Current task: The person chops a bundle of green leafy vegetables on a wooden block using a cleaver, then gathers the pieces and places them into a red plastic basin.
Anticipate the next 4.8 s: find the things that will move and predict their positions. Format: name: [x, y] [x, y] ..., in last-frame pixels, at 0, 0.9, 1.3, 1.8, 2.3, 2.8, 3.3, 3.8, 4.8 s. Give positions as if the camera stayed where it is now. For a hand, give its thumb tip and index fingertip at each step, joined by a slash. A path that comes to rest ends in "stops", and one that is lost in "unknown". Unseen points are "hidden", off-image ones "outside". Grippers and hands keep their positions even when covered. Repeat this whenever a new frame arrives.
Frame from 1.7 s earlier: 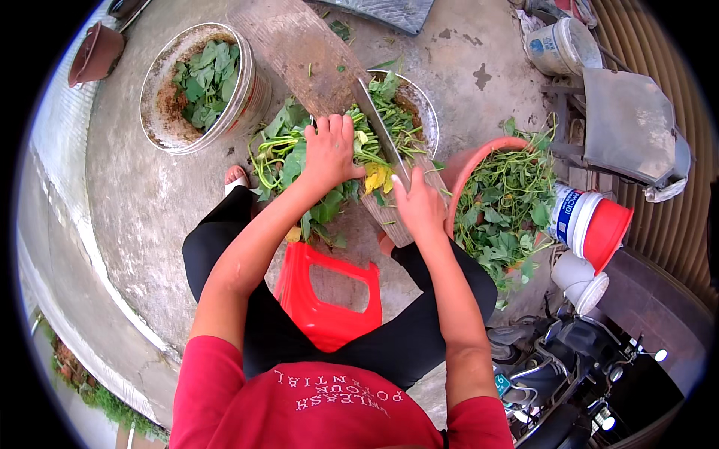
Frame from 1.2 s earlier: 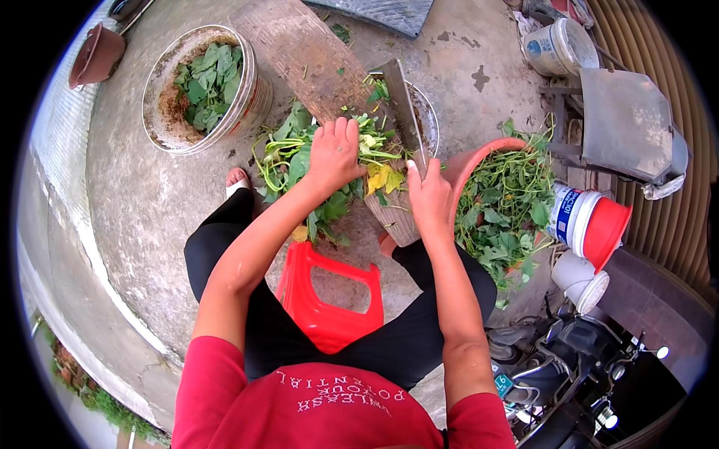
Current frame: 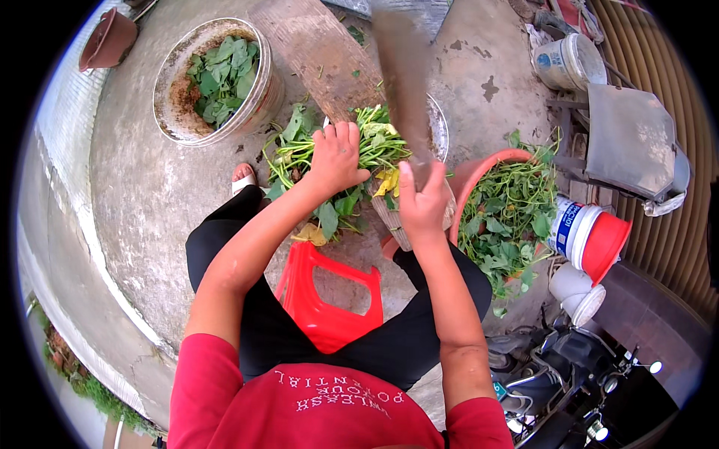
steel cleaver: [406, 90] [419, 84] [413, 81] [416, 89] [422, 88] [419, 114] [401, 131] [394, 117] [399, 129]
right hand: [397, 162]/[415, 157] [406, 157]/[422, 156] [401, 158]/[420, 153] [405, 159]/[421, 162] [405, 165]/[425, 160] [411, 172]/[430, 166] [404, 172]/[421, 166] [418, 177]/[436, 173] [405, 180]/[421, 179]

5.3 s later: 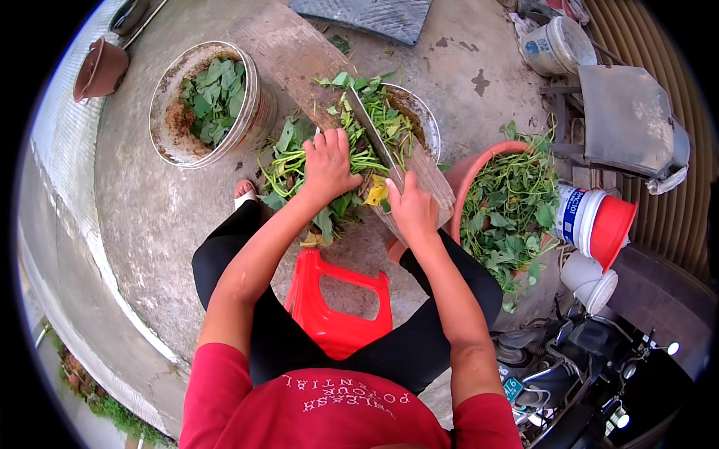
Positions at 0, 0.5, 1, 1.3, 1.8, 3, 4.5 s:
steel cleaver: [374, 137] [400, 127] [373, 110] [409, 111] [407, 123] [390, 121] [366, 117]
left hand: [353, 172]/[339, 132] [353, 171]/[340, 130] [353, 171]/[341, 130] [351, 169]/[340, 128] [347, 161]/[339, 127] [363, 149]/[357, 122] [356, 172]/[345, 141]
right hand: [390, 182]/[408, 179] [407, 174]/[424, 175] [391, 152]/[408, 152] [414, 166]/[430, 164] [416, 171]/[431, 172] [406, 185]/[423, 180] [386, 160]/[405, 155]

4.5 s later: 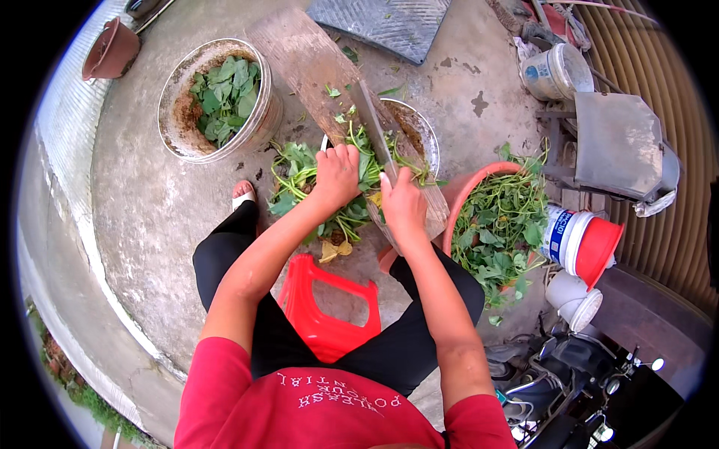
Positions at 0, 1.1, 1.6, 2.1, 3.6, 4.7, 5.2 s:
steel cleaver: [373, 130] [392, 119] [405, 124] [389, 140] [394, 130] [395, 99] [411, 114]
bundle of leafy green stems: [326, 183] [328, 182] [327, 181] [324, 180] [334, 170] stops
left hand: [355, 182]/[348, 152] [351, 170]/[349, 147] [351, 173]/[347, 145] [352, 170]/[346, 143] [358, 178]/[346, 131] [354, 179]/[353, 146] [356, 178]/[353, 142]
right hand: [389, 173]/[406, 169] [397, 180]/[413, 178] [402, 187]/[419, 186] [397, 185]/[414, 184] [400, 177]/[416, 175] [394, 161]/[409, 164] [410, 172]/[425, 174]

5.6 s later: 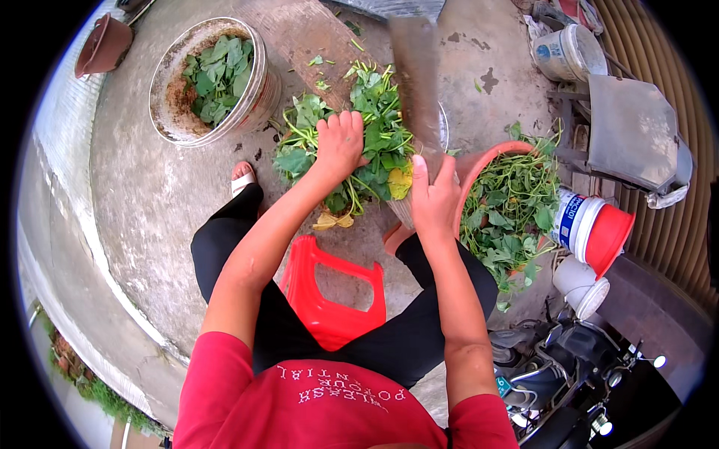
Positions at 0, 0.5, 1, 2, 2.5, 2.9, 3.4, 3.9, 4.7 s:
steel cleaver: [418, 90] [413, 92] [380, 114] [379, 120] [374, 124] [383, 114] [397, 114] [373, 111] [419, 111]
left hand: [360, 155]/[354, 119] [359, 155]/[353, 120] [353, 154]/[351, 119] [350, 165]/[346, 117] [352, 164]/[346, 117] [352, 162]/[344, 113] [355, 158]/[349, 126] [353, 154]/[345, 132] [356, 149]/[350, 128]
right hand: [409, 157]/[427, 159] [413, 156]/[432, 155] [394, 163]/[412, 165] [390, 170]/[410, 168] [388, 172]/[405, 168] [400, 164]/[417, 161] [405, 163]/[424, 162] [390, 158]/[408, 159] [423, 159]/[440, 160]

